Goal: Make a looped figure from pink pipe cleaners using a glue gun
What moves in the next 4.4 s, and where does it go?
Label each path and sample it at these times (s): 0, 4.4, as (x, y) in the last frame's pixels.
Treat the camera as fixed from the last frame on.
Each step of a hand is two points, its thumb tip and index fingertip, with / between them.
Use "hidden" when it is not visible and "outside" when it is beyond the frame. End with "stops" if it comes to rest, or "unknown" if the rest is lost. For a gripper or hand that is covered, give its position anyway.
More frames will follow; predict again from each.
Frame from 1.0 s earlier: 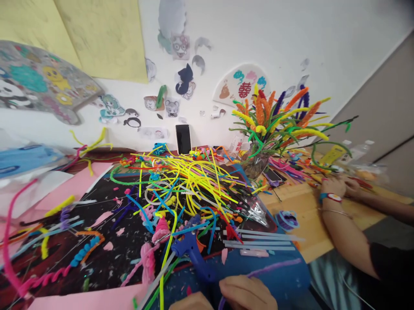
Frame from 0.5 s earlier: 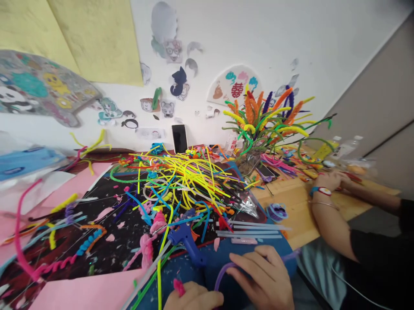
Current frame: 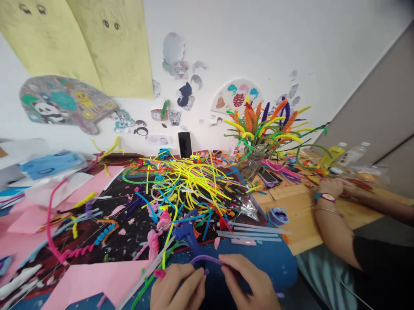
right hand: (227, 269)/(218, 263) (226, 269)/(211, 255)

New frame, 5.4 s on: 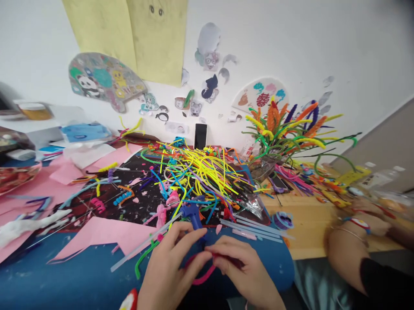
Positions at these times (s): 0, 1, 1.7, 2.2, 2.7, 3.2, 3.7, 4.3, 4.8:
hot pink pipe cleaner: (203, 279) (201, 231) (197, 236) (201, 243) (190, 233) (193, 234) (193, 232) (181, 227) (184, 229)
left hand: (209, 250)/(210, 238) (203, 238)/(209, 239) (201, 227)/(204, 223) (206, 238)/(203, 260) (192, 232)/(192, 243) (193, 237)/(193, 251) (196, 234)/(195, 245) (185, 223)/(188, 231) (186, 227)/(190, 234)
right hand: (213, 254)/(202, 249) (211, 246)/(206, 235) (224, 233)/(219, 233) (214, 242)/(208, 246) (211, 235)/(204, 241) (203, 234)/(196, 238) (200, 235)/(194, 239) (206, 237)/(199, 235) (223, 238)/(213, 256)

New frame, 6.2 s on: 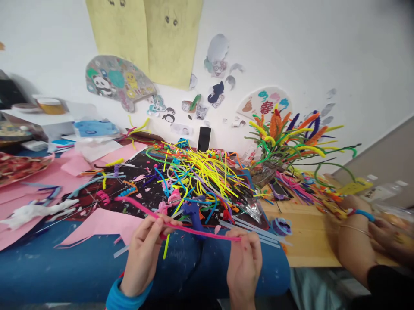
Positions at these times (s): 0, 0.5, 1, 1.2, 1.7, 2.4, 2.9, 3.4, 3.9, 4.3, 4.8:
hot pink pipe cleaner: (181, 228) (183, 240) (173, 235) (178, 226) (187, 232) (196, 239) (201, 244) (201, 247) (197, 255) (191, 256) (199, 253)
left hand: (165, 218)/(169, 222) (165, 226)/(168, 228) (182, 235)/(180, 231) (190, 234)/(193, 229) (188, 236)/(189, 239) (191, 242)/(196, 243) (200, 249)/(201, 250) (205, 248)/(203, 256) (203, 265)/(204, 267) (192, 259)/(194, 261) (202, 257)/(203, 260)
right hand: (245, 236)/(239, 246) (241, 239)/(236, 245) (224, 243)/(230, 243) (222, 238)/(225, 234) (206, 243)/(204, 236) (203, 245)/(199, 244) (210, 244)/(204, 246) (213, 238)/(213, 234) (211, 243)/(208, 236) (208, 266)/(213, 245) (208, 257)/(204, 254)

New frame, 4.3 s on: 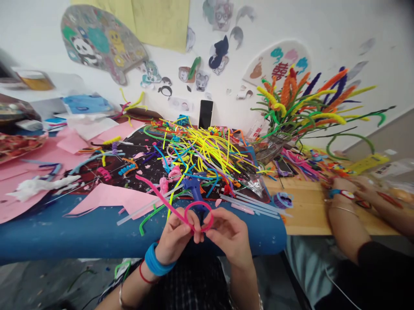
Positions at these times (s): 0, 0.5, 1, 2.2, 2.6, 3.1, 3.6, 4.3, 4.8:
hot pink pipe cleaner: (188, 224) (196, 221) (213, 218) (203, 228) (203, 226) (205, 226) (198, 221) (143, 210) (133, 188)
blue glue gun: (193, 188) (193, 188) (193, 188) (193, 188) (193, 188) (193, 188) (193, 188) (196, 189) (221, 194)
left hand: (190, 226)/(192, 228) (200, 224)/(201, 228) (201, 225)/(205, 225) (193, 227)/(198, 225) (192, 227)/(199, 226) (191, 223)/(197, 225) (172, 209)/(176, 214) (87, 219)/(87, 218) (99, 196)/(97, 191)
right hand: (205, 232)/(210, 214) (206, 225)/(202, 222) (205, 219)/(204, 223) (198, 227)/(199, 217) (199, 224)/(199, 218) (200, 225)/(201, 219) (199, 215)/(198, 210) (193, 193)/(202, 188) (224, 197)/(212, 203)

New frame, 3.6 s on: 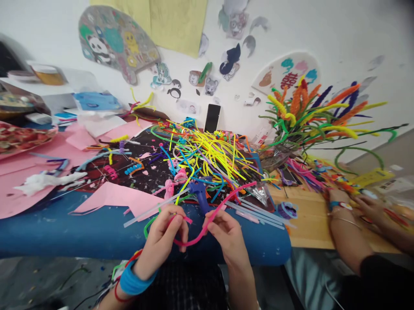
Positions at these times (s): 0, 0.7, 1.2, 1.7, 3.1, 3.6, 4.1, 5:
hot pink pipe cleaner: (206, 227) (153, 213) (143, 191) (166, 183) (169, 183) (168, 183) (155, 183) (130, 184)
blue glue gun: (199, 191) (202, 193) (231, 201) hidden (207, 210) (206, 207) (204, 204) (194, 188)
small craft piece with yellow pom-poms: hidden hidden (214, 206) hidden (170, 235) (157, 271) (157, 271) (161, 271)
light pink zigzag pipe cleaner: hidden hidden (237, 194) hidden (204, 213) (201, 209) (198, 205) hidden
left hand: (180, 214)/(184, 219) (98, 220)/(97, 219) (110, 196)/(108, 192) (139, 189)/(140, 185) (143, 189)/(144, 186) (142, 190)/(142, 186) (113, 181)/(116, 181) (71, 185)/(69, 187)
right hand: (207, 221)/(206, 216) (199, 198)/(207, 192) (232, 204)/(219, 209) unknown

